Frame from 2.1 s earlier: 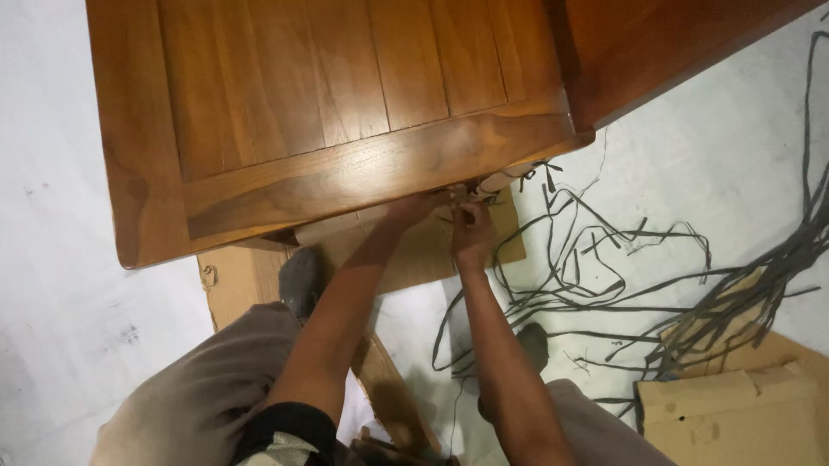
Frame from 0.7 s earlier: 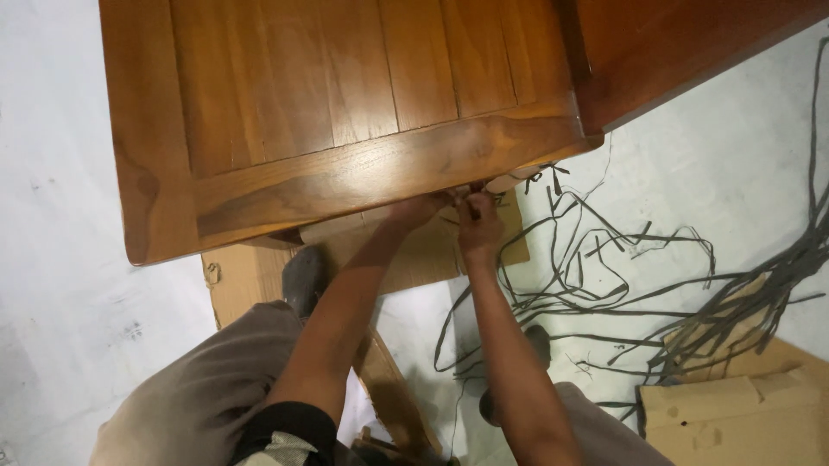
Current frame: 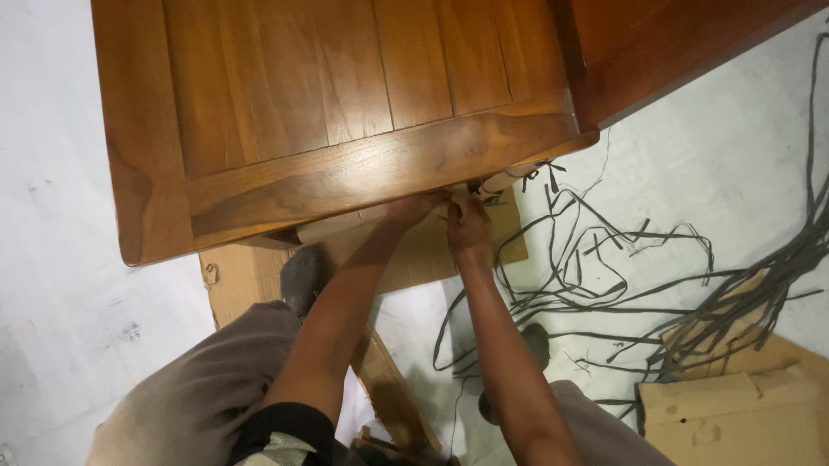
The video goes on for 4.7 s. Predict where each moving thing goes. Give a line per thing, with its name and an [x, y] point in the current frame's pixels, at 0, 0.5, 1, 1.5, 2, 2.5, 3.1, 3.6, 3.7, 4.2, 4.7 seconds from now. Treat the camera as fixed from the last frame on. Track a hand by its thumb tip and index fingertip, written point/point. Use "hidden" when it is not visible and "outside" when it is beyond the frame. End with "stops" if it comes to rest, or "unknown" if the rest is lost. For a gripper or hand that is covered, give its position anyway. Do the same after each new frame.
left hand: [440, 190]/[446, 178] [446, 193]/[444, 171] [444, 185]/[454, 188] [434, 191]/[446, 178] [436, 186]/[446, 170] [437, 187]/[443, 171] [443, 197]/[448, 183] [422, 182]/[442, 176] [424, 185]/[445, 185] [440, 204]/[444, 183] [436, 197]/[441, 184]
right hand: [455, 203]/[451, 199] [465, 203]/[461, 198] [458, 198]/[458, 201] [460, 203]/[456, 208] [460, 216]/[457, 213] [458, 214]/[458, 210] [467, 208]/[465, 217] [455, 204]/[452, 193] [452, 204]/[449, 196] [454, 199]/[451, 197] [459, 203]/[456, 201]

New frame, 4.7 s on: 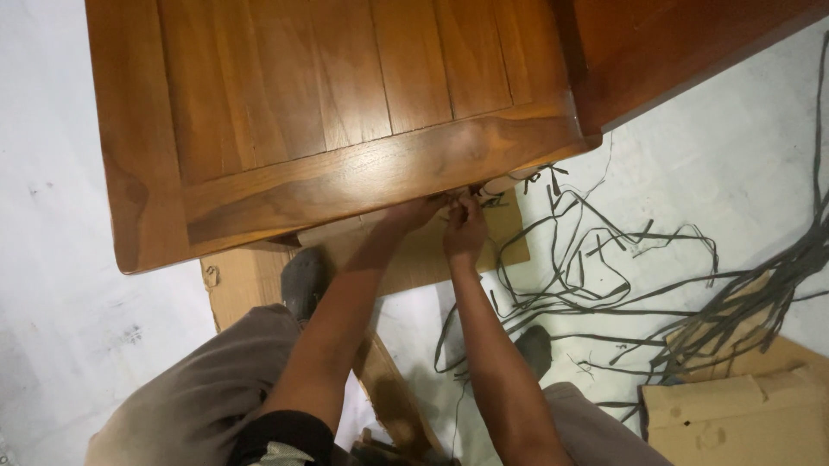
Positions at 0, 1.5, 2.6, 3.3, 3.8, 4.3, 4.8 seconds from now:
left hand: [436, 197]/[441, 185] [427, 201]/[439, 187] [448, 203]/[439, 195] [438, 196]/[439, 189] [452, 189]/[433, 189] [448, 196]/[454, 187] [461, 298]/[464, 294]
right hand: [459, 205]/[456, 202] [452, 204]/[452, 203] [449, 205]/[446, 200] [454, 217]/[451, 215] [444, 227]/[441, 226] [458, 270]/[460, 265] [509, 293]/[525, 277]

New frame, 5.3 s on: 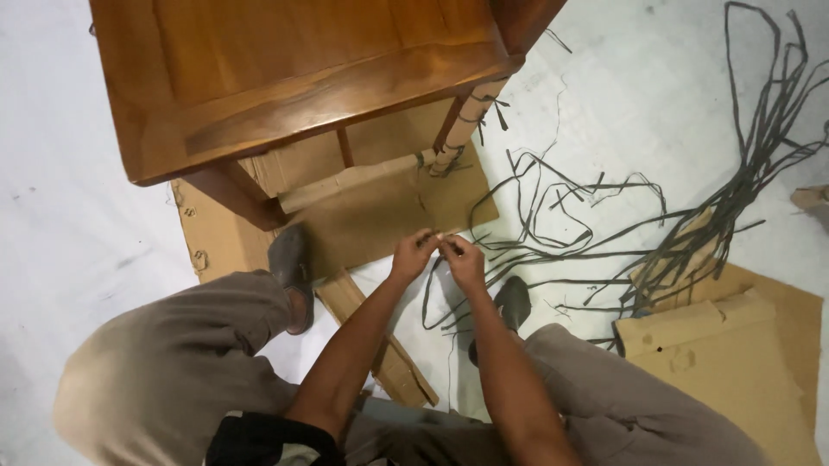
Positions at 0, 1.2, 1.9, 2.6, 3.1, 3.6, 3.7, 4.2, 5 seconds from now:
black tie strip: [434, 256] [382, 245] [379, 209] [358, 243] [355, 241] [370, 223] [372, 207] [374, 198] [372, 189]
left hand: [440, 239]/[435, 233] [373, 198]/[370, 190] [348, 159]/[347, 161] [365, 193]/[357, 183] [364, 173]/[360, 165] [357, 170]/[353, 157] [356, 170]/[353, 157] [369, 174]/[349, 162] [366, 165]/[354, 164]
right hand: [441, 245]/[440, 242] [421, 270]/[417, 254] [402, 220]/[404, 228] [380, 191]/[379, 196] [373, 189]/[369, 191] [373, 196]/[370, 196] [375, 202]/[373, 204] [379, 164]/[380, 174] [404, 190]/[395, 205]

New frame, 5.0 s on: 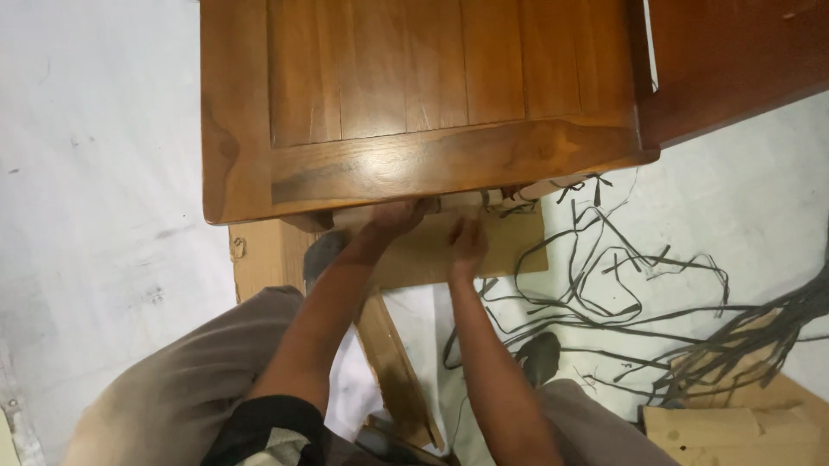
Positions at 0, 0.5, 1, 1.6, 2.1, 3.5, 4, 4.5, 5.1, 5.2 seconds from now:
black tie strip: [439, 207] [437, 226] [438, 223] [439, 216] [438, 208] [443, 203] stops
left hand: [442, 183]/[431, 180] [437, 212]/[443, 201] [428, 202]/[434, 189] [436, 190]/[434, 189] [441, 206]/[440, 201] [447, 204]/[444, 203] [441, 195]/[436, 197] [416, 184]/[423, 178] [426, 187]/[419, 188] [431, 190]/[421, 192]
right hand: [471, 214]/[455, 227] [426, 243]/[422, 234] [436, 240]/[433, 241] [443, 229]/[442, 227] [435, 221]/[436, 218] [454, 208]/[448, 212] [452, 201]/[452, 205] [451, 218]/[450, 217] [448, 224]/[445, 223] [453, 222]/[455, 223]

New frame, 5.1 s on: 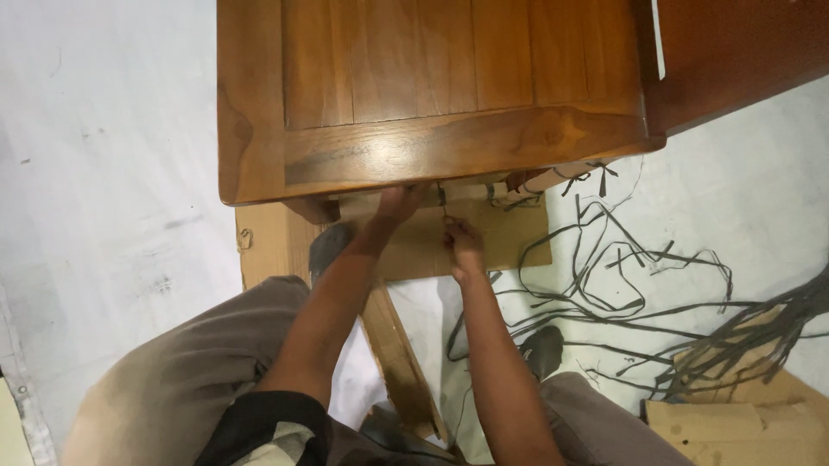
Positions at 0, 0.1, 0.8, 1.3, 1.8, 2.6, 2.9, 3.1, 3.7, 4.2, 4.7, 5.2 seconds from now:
black tie strip: [442, 198] [444, 198] [445, 197] [444, 199] [443, 198] [445, 196] [442, 195] [441, 193] [442, 196] [451, 200] [454, 187] [454, 187]
left hand: [427, 183]/[421, 185] [432, 186]/[423, 188] [439, 192]/[433, 189] [441, 205]/[440, 195] [445, 200]/[437, 194] [449, 201]/[438, 194] [448, 193]/[431, 193] [439, 189]/[431, 190] [436, 190]/[429, 188] [459, 187]/[449, 181] [487, 251]/[486, 233] [493, 314]/[498, 310]
right hand: [449, 219]/[446, 218] [454, 217]/[456, 218] [450, 204]/[450, 204] [447, 205]/[449, 202] [448, 207]/[447, 200] [447, 200]/[444, 200] [445, 198]/[443, 199] [446, 207]/[446, 205] [443, 222]/[442, 221] [461, 253]/[460, 254] [518, 283]/[516, 278] [521, 292]/[528, 273]

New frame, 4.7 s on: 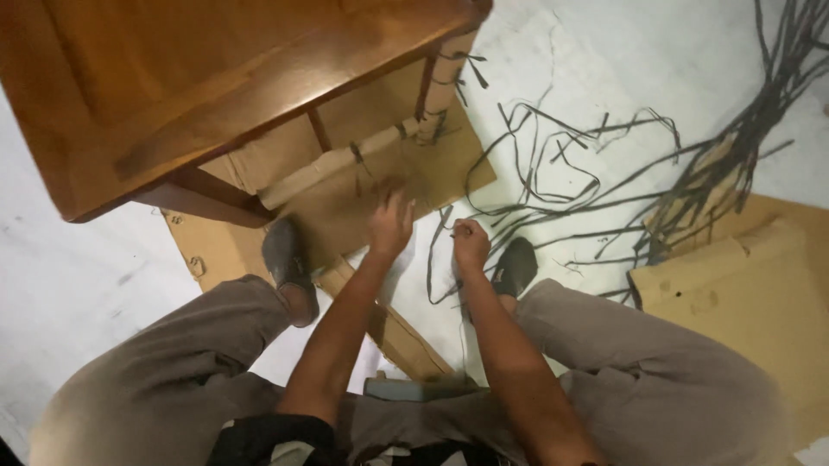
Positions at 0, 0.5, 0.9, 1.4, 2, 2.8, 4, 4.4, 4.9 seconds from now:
black tie strip: [431, 252] [440, 238] [442, 238] [428, 223] [395, 206] [337, 228] [335, 203] [337, 196] [325, 174]
left hand: [410, 205]/[402, 189] [441, 263]/[445, 258] [434, 264]/[439, 261] [425, 219]/[427, 221] [388, 222]/[387, 219] [309, 192]/[298, 172] [311, 176]/[303, 174] [314, 171]/[308, 176] [307, 173]/[302, 174]
right hand: [459, 225]/[457, 222] [463, 233]/[464, 213] [466, 236]/[462, 216] [430, 227]/[428, 219] [398, 210]/[399, 208] [329, 239]/[330, 239] [327, 198]/[328, 205] [317, 200]/[330, 202] [308, 155]/[315, 158]

